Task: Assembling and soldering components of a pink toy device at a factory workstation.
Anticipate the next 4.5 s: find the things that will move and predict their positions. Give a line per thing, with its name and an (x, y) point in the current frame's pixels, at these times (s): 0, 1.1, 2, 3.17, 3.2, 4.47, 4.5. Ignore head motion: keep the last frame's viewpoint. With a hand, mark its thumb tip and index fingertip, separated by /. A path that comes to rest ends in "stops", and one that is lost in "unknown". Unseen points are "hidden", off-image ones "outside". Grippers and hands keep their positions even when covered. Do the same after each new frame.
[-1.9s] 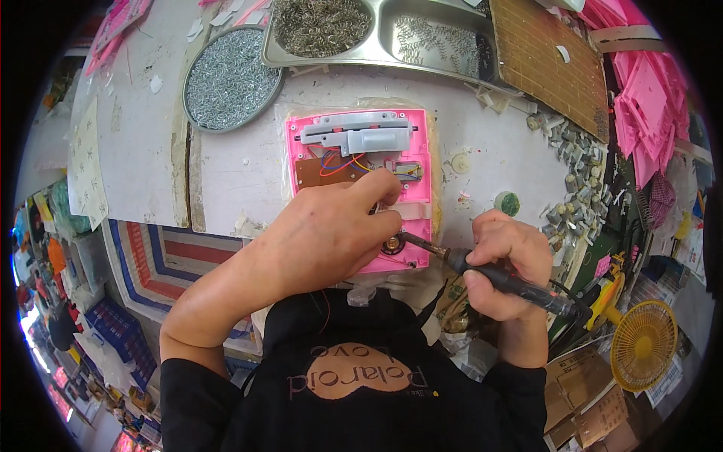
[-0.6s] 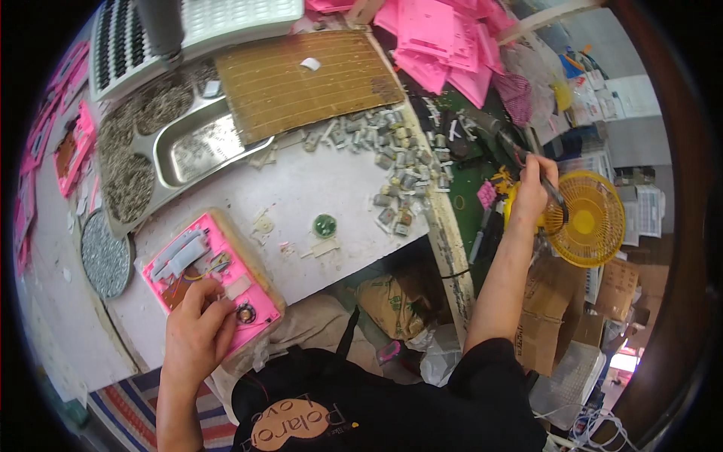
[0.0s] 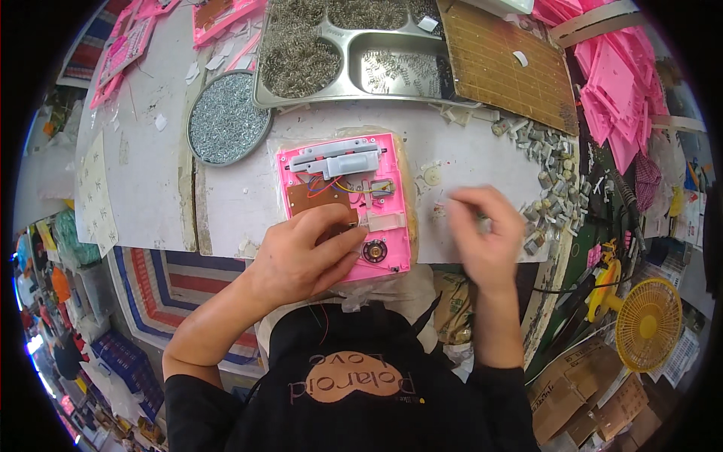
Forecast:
pink plastic back cover: hidden hidden hidden (610, 88) (610, 85) (356, 202) (360, 205)
left hand: (349, 251)/(366, 232) (362, 223)/(372, 194) (365, 222)/(373, 192) (353, 226)/(364, 184) (352, 227)/(363, 183) (344, 240)/(280, 160) (347, 247)/(282, 166)
right hand: (451, 206)/(453, 197) (441, 174)/(446, 173) (394, 188)/(409, 175) (611, 99)/(613, 81) (611, 98)/(611, 81) (417, 244)/(431, 192) (414, 249)/(427, 198)

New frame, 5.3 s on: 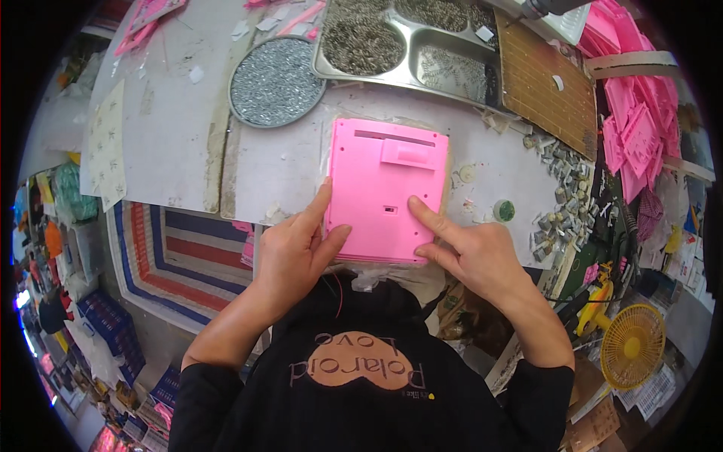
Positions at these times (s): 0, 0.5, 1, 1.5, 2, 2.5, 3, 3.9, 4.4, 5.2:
gray electric screwdriver: (554, 6) (554, 6) (554, 6) (554, 6) (554, 6) (554, 6) (554, 6) (554, 6) (554, 6) (635, 218)
left hand: (342, 237)/(327, 182) (338, 269)/(335, 187) (259, 107)/(253, 105) (259, 89)/(254, 87) (339, 152)/(328, 155) (279, 97)/(271, 94) (272, 88)/(268, 87) (414, 243)/(406, 239) (273, 91)/(266, 77) (357, 156)/(351, 149)
right hand: (425, 258)/(416, 202) (424, 256)/(410, 200) (425, 235)/(410, 199) (292, 77)/(296, 69) (394, 78)/(401, 75) (439, 138)/(441, 135) (436, 200)/(441, 191) (431, 206)/(447, 193) unknown

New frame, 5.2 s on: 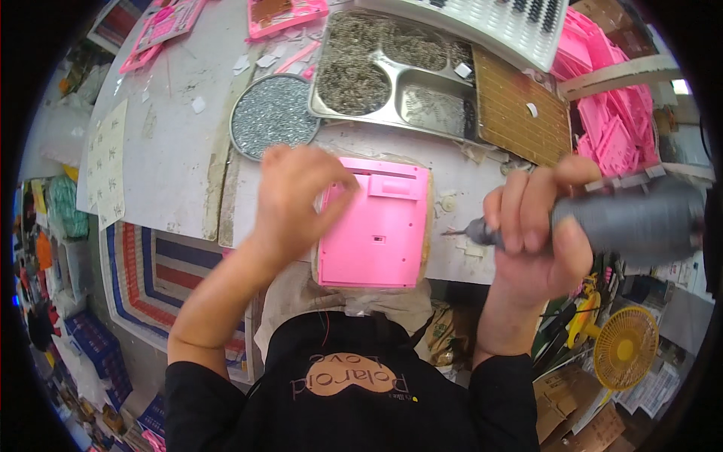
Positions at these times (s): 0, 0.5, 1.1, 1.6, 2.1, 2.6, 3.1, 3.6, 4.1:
gray electric screwdriver: (604, 223) (597, 307) (534, 338) (536, 334) (472, 345) (549, 236) (517, 147) (490, 215) (443, 112)
left hand: (350, 189)/(346, 181) (399, 272)/(406, 262) (368, 253)/(368, 248) (372, 254)/(371, 246) (372, 259)/(377, 246) (370, 259)/(370, 253) (371, 257)/(372, 251) (358, 244)/(358, 228) (282, 135)/(280, 135)
right hand: (566, 235)/(562, 154) (550, 350)/(575, 284) (456, 347)/(477, 310) (459, 340)/(473, 316) (405, 326)/(417, 310) (477, 264)/(486, 235) (449, 162)/(456, 137) (436, 304)/(408, 235) (340, 128)/(349, 100)

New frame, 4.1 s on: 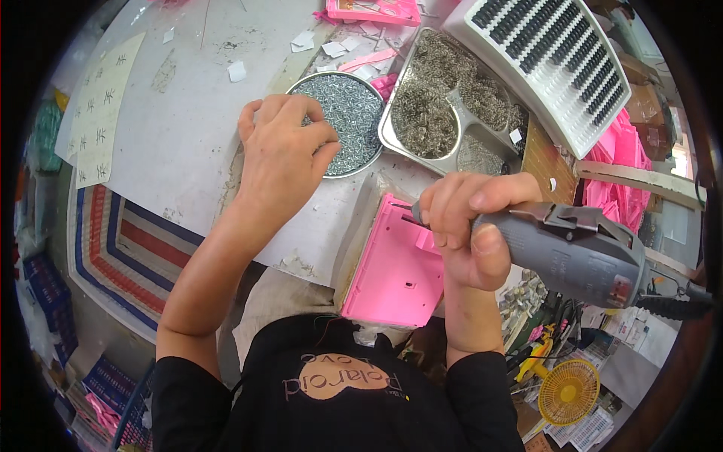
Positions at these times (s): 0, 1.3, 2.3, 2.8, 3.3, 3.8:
gray electric screwdriver: (548, 246) (531, 351) (504, 405) (496, 410) (418, 412) (565, 335)
left hand: (331, 146)/(330, 145) (368, 267)/(370, 257) (354, 297)/(354, 294) (352, 316)/(359, 307) (346, 303)/(372, 286) (389, 296)/(414, 279)
right hand: (485, 241)/(483, 197) (469, 379)/(470, 313) (460, 433)/(457, 379) (445, 427)/(447, 385) (345, 387)/(358, 372) (531, 313)/(536, 285)

